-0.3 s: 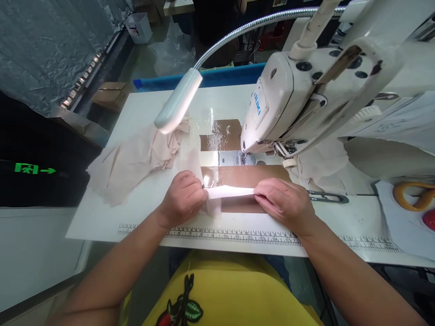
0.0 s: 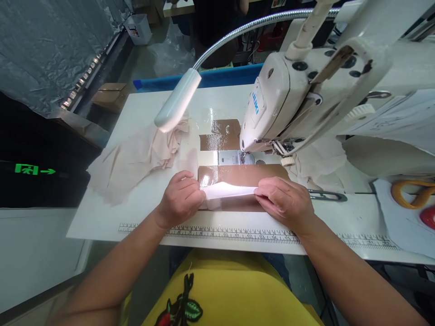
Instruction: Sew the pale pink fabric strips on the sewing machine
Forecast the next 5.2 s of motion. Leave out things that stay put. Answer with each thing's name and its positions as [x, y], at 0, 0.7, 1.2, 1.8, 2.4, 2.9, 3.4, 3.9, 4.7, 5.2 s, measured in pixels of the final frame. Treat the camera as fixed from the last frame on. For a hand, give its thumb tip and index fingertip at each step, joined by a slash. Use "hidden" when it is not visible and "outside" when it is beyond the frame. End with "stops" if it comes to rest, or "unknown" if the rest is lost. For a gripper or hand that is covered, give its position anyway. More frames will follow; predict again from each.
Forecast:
pale pink fabric strip: [227, 193] [212, 218] [238, 223] [248, 217] [251, 216] [251, 220] [252, 218] stops
left hand: [201, 190]/[201, 201] [201, 210]/[186, 218] [234, 244]/[226, 243] [235, 182]/[247, 177] [240, 180]/[244, 170] [239, 179]/[243, 168] [239, 178]/[243, 170] [243, 183]/[240, 183] [239, 177]/[237, 183] [237, 173]/[243, 172]
right hand: [259, 189]/[258, 195] [261, 178]/[255, 171] [247, 185]/[235, 182] [249, 183]/[240, 181] [257, 183]/[245, 184] [258, 182]/[244, 180] [260, 180]/[246, 180] [258, 174]/[252, 178] [256, 175]/[249, 177] [256, 176]/[250, 181]

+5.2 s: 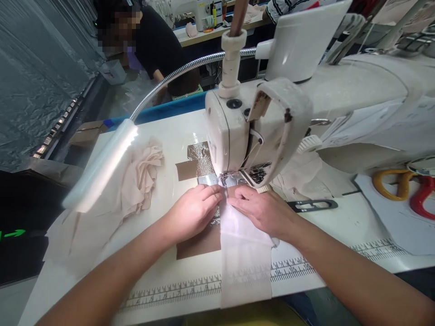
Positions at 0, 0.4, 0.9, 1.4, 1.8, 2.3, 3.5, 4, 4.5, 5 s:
pale pink fabric strip: [245, 253] [245, 251] [244, 251] [243, 250] [243, 250] [242, 249] [239, 247] stops
right hand: [240, 202]/[236, 207] [238, 203]/[231, 205] [243, 200]/[232, 203] [244, 197]/[232, 198] [246, 196]/[233, 199] [244, 196]/[232, 196] [249, 200]/[229, 199] [245, 202]/[232, 203] [244, 202]/[233, 203] [248, 203]/[237, 207]

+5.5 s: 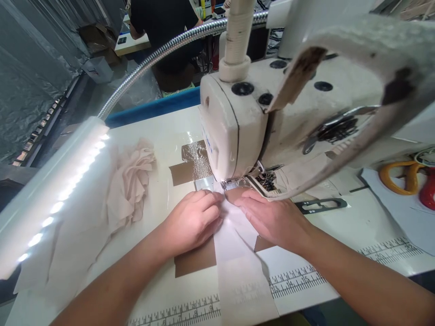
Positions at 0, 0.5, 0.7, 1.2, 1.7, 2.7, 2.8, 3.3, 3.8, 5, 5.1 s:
pale pink fabric strip: [241, 260] [238, 262] [237, 265] [237, 265] [236, 265] [235, 263] [235, 261] [234, 262] [232, 262] [228, 261] [228, 263]
left hand: [221, 218]/[219, 220] [229, 220]/[226, 226] [230, 224]/[228, 228] [231, 220]/[225, 222] [221, 222]/[222, 226] [218, 213]/[224, 204] [218, 213]/[224, 204] [220, 213]/[223, 198] [215, 211]/[226, 199] [215, 211]/[224, 206] [215, 216]/[226, 214]
right hand: [252, 203]/[243, 211] [248, 203]/[243, 214] [246, 204]/[240, 213] [241, 203]/[236, 210] [242, 204]/[232, 211] [248, 207]/[240, 212] [249, 206]/[241, 212] [243, 210]/[235, 208] [244, 208]/[235, 206] [252, 205]/[236, 208] [253, 208]/[243, 214]

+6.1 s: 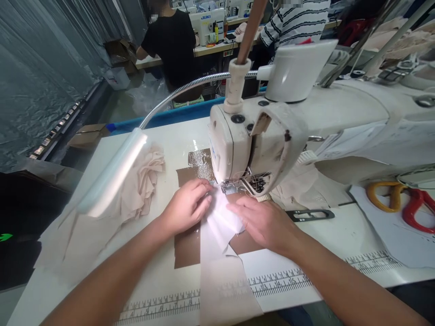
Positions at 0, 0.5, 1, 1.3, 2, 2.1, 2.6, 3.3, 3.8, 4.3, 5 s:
pale pink fabric strip: [223, 255] [221, 257] [224, 265] [233, 271] [232, 272] [233, 273] [230, 280] [232, 290] [232, 292] [230, 291] [229, 289]
black thread snips: [310, 216] [310, 216] [310, 216] [310, 216] [290, 210] [292, 211] [243, 236] [238, 243] [239, 245] [235, 249] [229, 247]
left hand: [209, 198]/[216, 193] [214, 185]/[215, 189] [216, 213]/[209, 212] [226, 224]/[222, 220] [209, 214]/[215, 214] [208, 215]/[216, 212] [212, 233]/[211, 218] [212, 236]/[209, 227] [210, 237]/[209, 232] [210, 234]/[208, 233] [211, 230]/[209, 233]
right hand: [242, 212]/[230, 209] [236, 216]/[229, 217] [225, 228]/[220, 209] [227, 227]/[234, 237] [307, 222]/[286, 211] [305, 222]/[286, 212] [242, 245]/[231, 219] [228, 245]/[225, 220] [233, 253]/[229, 225] [230, 251]/[223, 232] [228, 246]/[217, 231]

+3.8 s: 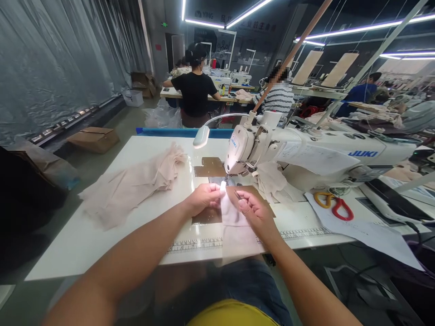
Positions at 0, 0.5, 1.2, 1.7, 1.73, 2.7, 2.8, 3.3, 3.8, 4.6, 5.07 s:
right hand: [240, 201]/[236, 193] [238, 204]/[233, 195] [236, 201]/[229, 194] [237, 200]/[232, 192] [237, 200]/[232, 192] [236, 200]/[235, 191] [236, 201]/[234, 192] [238, 198]/[236, 191] [233, 198]/[234, 205] [243, 199]/[237, 195] [237, 201]/[231, 197]

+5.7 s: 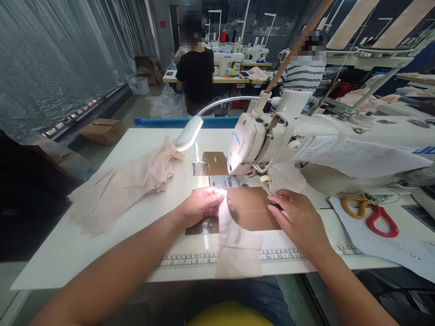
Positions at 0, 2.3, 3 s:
black thread snips: [279, 207] [301, 213] [301, 213]
left hand: [227, 195]/[225, 201] [194, 251]/[199, 246] [151, 264]/[151, 246]
right hand: [269, 205]/[265, 202] [230, 276]/[223, 272] [248, 279]/[239, 261]

